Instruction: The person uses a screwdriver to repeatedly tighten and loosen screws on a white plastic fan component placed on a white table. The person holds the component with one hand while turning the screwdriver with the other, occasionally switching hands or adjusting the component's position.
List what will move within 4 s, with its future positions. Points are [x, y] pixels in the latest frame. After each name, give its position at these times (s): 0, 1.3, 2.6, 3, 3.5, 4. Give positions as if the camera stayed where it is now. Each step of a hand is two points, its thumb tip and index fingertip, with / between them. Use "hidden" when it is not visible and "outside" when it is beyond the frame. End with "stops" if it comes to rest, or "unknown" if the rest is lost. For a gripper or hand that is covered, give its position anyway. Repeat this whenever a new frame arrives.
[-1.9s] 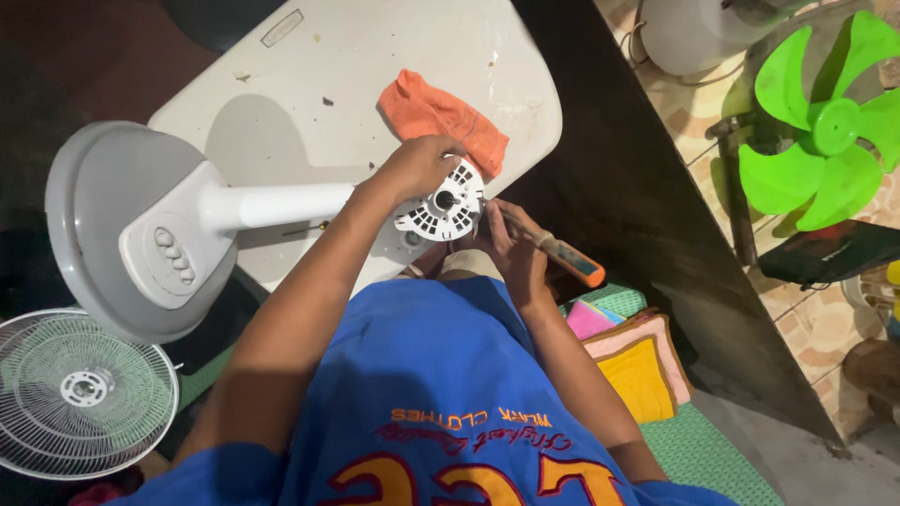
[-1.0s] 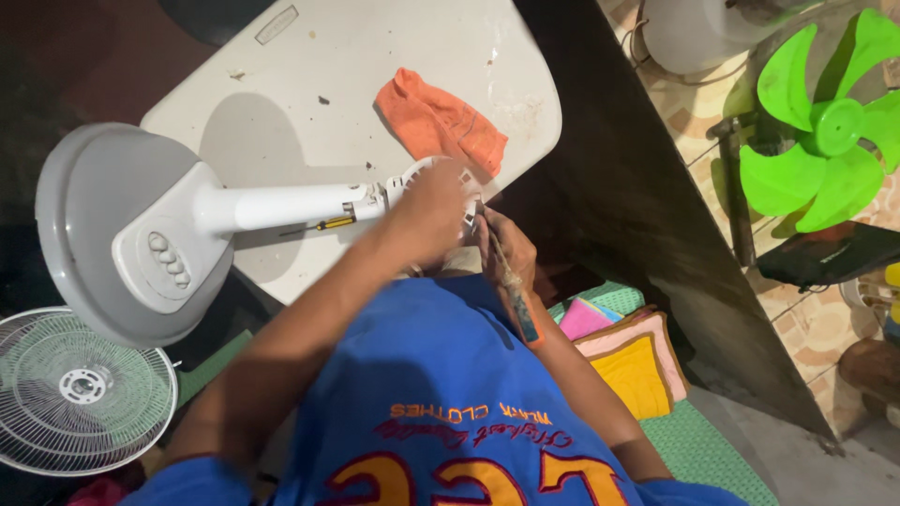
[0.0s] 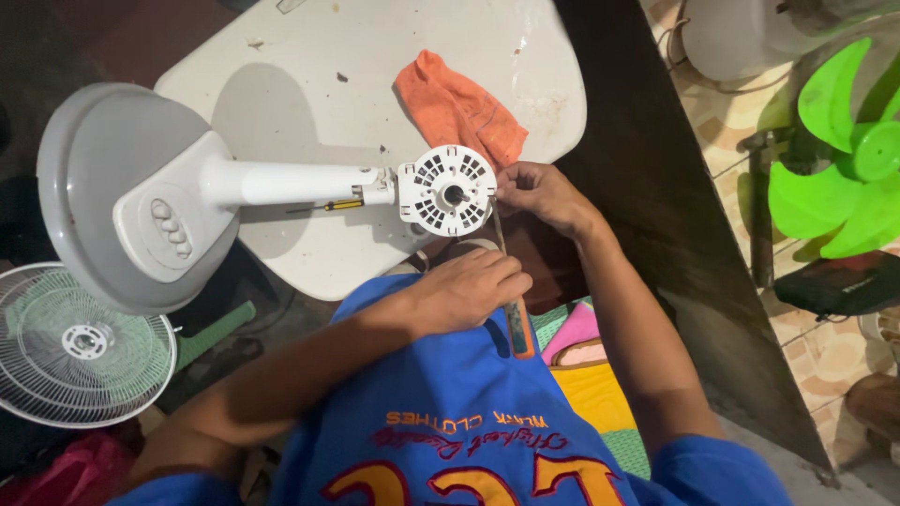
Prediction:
long screwdriver with orange handle: [509, 285] [512, 281] [504, 285] [495, 288] stops
left hand: [507, 301]/[515, 290] [504, 297]/[519, 285] [504, 308]/[520, 283] [518, 299]/[498, 300] [518, 302]/[499, 297] [447, 162]/[437, 146]

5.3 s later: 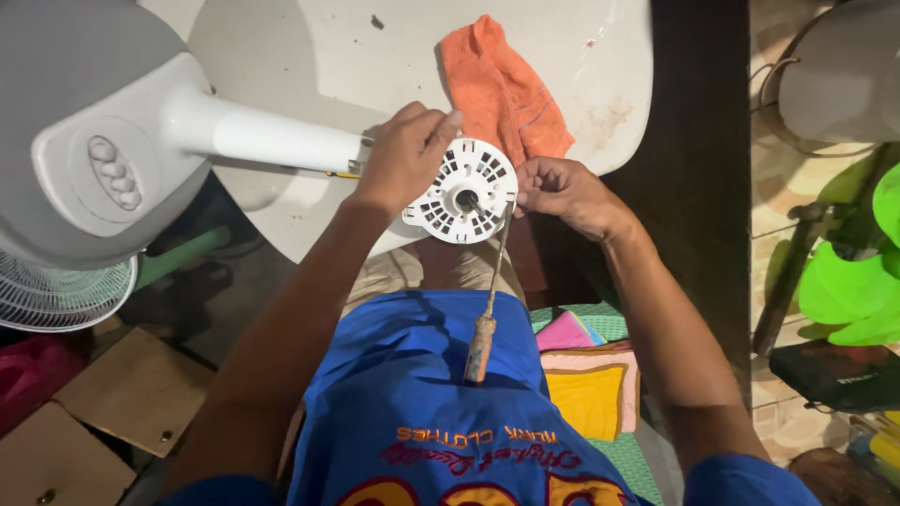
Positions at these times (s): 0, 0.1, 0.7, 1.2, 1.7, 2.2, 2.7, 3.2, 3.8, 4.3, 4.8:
long screwdriver with orange handle: [489, 302] [487, 304] [489, 304] [488, 301] [486, 301] [487, 300] [490, 300] [558, 326] [550, 284] [557, 217] [562, 211]
left hand: [459, 120]/[446, 137] [463, 120]/[448, 137] [468, 116]/[450, 137] [469, 114]/[454, 133] [471, 117]/[457, 129] [471, 110]/[460, 122] [452, 133]/[450, 125] [450, 139]/[446, 128] [436, 139]/[437, 131] [475, 107]/[466, 114] [489, 102]/[474, 117]
right hand: [516, 198]/[517, 195] [515, 201]/[515, 199] [514, 202]/[514, 192] [512, 197]/[514, 189] [511, 196]/[511, 187] [506, 195]/[509, 180] [515, 220]/[495, 232] [525, 260]/[502, 275] [535, 234]/[528, 234] [526, 185]/[527, 186] [522, 191]/[525, 191]

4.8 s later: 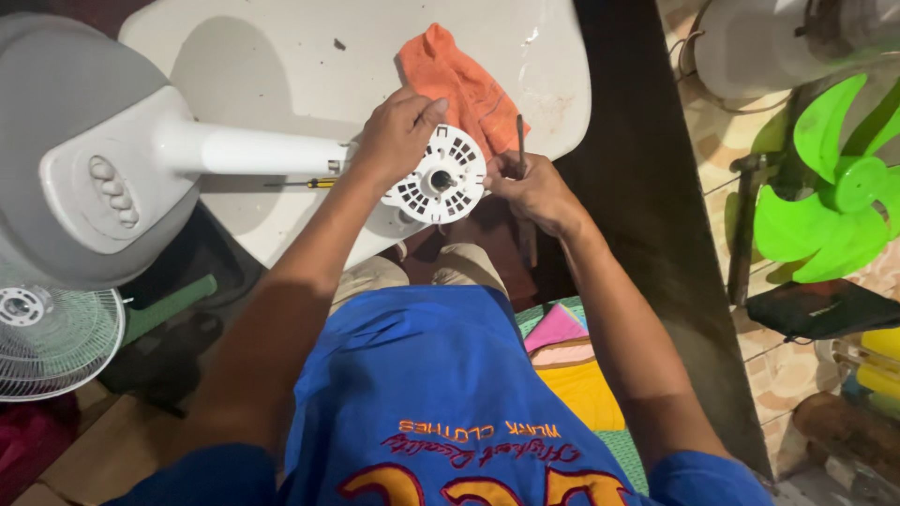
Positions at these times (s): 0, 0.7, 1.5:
long screwdriver with orange handle: [525, 194] [521, 195] [523, 269]
right hand: [485, 182]/[488, 182] [482, 184]/[492, 183] [495, 210]/[481, 231]

